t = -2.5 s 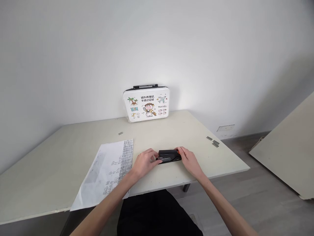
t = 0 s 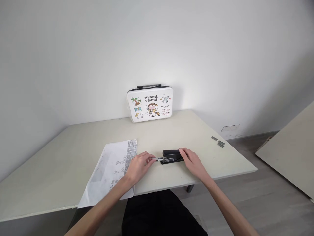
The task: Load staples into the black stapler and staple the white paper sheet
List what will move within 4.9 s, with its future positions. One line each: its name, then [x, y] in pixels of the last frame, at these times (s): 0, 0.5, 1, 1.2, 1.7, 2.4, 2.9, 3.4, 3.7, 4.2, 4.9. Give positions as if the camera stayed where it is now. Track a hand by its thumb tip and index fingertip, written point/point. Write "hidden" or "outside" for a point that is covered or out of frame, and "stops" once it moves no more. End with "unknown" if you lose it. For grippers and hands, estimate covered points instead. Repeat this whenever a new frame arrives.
white printed paper sheet: [112, 170] [112, 170] [112, 170] [112, 170] [112, 170] [112, 170] [121, 168] [135, 157] [138, 156] [138, 154] [142, 152]
left hand: [156, 159]/[156, 159] [156, 159]/[156, 159] [158, 159]/[157, 159] [156, 160]/[155, 159] [167, 165]/[163, 157] [136, 173]/[137, 162] [132, 192]/[131, 170] [152, 178]/[145, 157] [155, 178]/[151, 156] [156, 171]/[157, 156] [163, 169]/[163, 157]

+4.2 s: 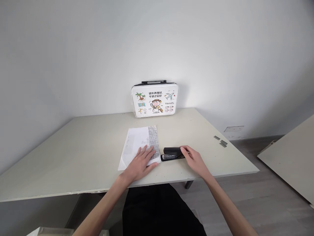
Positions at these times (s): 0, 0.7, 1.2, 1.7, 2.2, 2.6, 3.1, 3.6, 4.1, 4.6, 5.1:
left hand: [157, 165]/[158, 151] [164, 163]/[164, 152] [164, 162]/[164, 152] [165, 161]/[165, 151] [165, 162]/[165, 150] stops
right hand: [183, 148]/[179, 151] [184, 147]/[180, 152] [183, 147]/[181, 152] [167, 136]/[167, 145] [159, 142]/[159, 146] [159, 142]/[161, 147] [159, 145]/[161, 150] [160, 145]/[160, 151] [161, 143]/[160, 145] [161, 143]/[160, 147] [161, 144]/[161, 149]

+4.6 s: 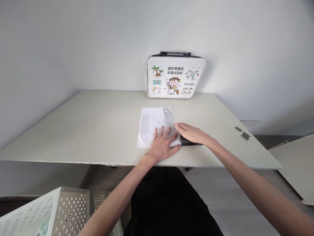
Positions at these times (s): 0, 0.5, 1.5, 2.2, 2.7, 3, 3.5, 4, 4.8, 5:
black stapler with orange button: [188, 141] [187, 141] [187, 142] [196, 137] [191, 137] [202, 139] [204, 138] [223, 132] [220, 131] [214, 132]
white printed paper sheet: [157, 127] [157, 127] [157, 127] [157, 127] [157, 127] [157, 127] [158, 126] [197, 121] [208, 119] [209, 121]
right hand: [176, 125]/[173, 129] [176, 125]/[174, 131] [176, 125]/[176, 133] [173, 127]/[173, 125] [187, 138]/[184, 135] [203, 143]/[204, 139] [204, 140]/[205, 139] [221, 134]/[224, 136] [219, 134]/[221, 135] [213, 135]/[214, 136]

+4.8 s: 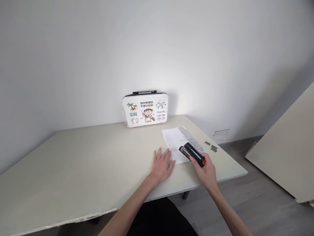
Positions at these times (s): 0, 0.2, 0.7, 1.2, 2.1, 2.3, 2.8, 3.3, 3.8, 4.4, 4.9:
black stapler with orange button: [193, 154] [188, 156] [157, 171] [157, 172] [150, 176] [154, 171] [157, 166] [127, 146] [121, 143] stops
small strip of staples: hidden hidden hidden hidden [134, 173] [132, 174] [126, 177] [119, 180] [119, 180] hidden hidden
left hand: [175, 162]/[173, 152] [167, 175]/[165, 159] [142, 173]/[141, 164] [140, 171]/[139, 164] [132, 165]/[137, 161] [131, 166]/[134, 162] [145, 173]/[145, 162] [117, 171]/[119, 165] [113, 172]/[120, 164] [115, 171]/[123, 162] [117, 169]/[123, 161]
right hand: [192, 157]/[196, 156] [187, 159]/[190, 159] [158, 174]/[158, 170] [169, 163]/[162, 164] [156, 180]/[144, 183] [163, 174]/[151, 173] [161, 170]/[157, 163] [128, 148]/[127, 143] [120, 153]/[118, 150] [127, 177]/[123, 172] [203, 145]/[202, 141]

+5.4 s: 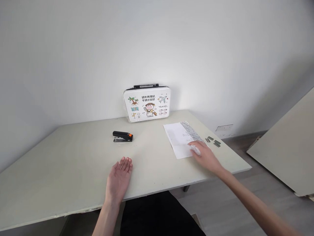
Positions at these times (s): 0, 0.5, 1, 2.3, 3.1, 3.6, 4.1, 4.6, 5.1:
white printed paper sheet: [185, 139] [185, 139] [185, 139] [185, 139] [144, 173] [126, 175] [120, 172] [119, 169] [118, 169]
left hand: [121, 164]/[123, 159] [121, 165]/[122, 160] [120, 165]/[121, 160] [120, 165]/[121, 161] [138, 179]/[141, 163] [128, 161]/[128, 151] [128, 153]/[127, 145] [112, 153]/[113, 146] [111, 156]/[110, 149]
right hand: [193, 150]/[189, 146] [171, 166]/[169, 168] [172, 165]/[170, 168] [181, 164]/[180, 155] [187, 162]/[183, 156] [184, 153]/[181, 151] stops

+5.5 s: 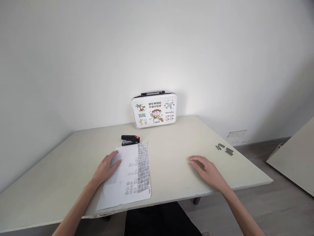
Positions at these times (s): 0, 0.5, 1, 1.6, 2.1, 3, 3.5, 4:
black stapler with orange button: [130, 140] [130, 140] [130, 140] [137, 135] [182, 160] [185, 164] stops
left hand: [120, 160]/[118, 152] [119, 160]/[118, 152] [123, 146]/[123, 140] [136, 135]/[136, 134] [181, 162]/[180, 158] [177, 168]/[171, 168] [165, 169]/[162, 169] [152, 168]/[152, 158]

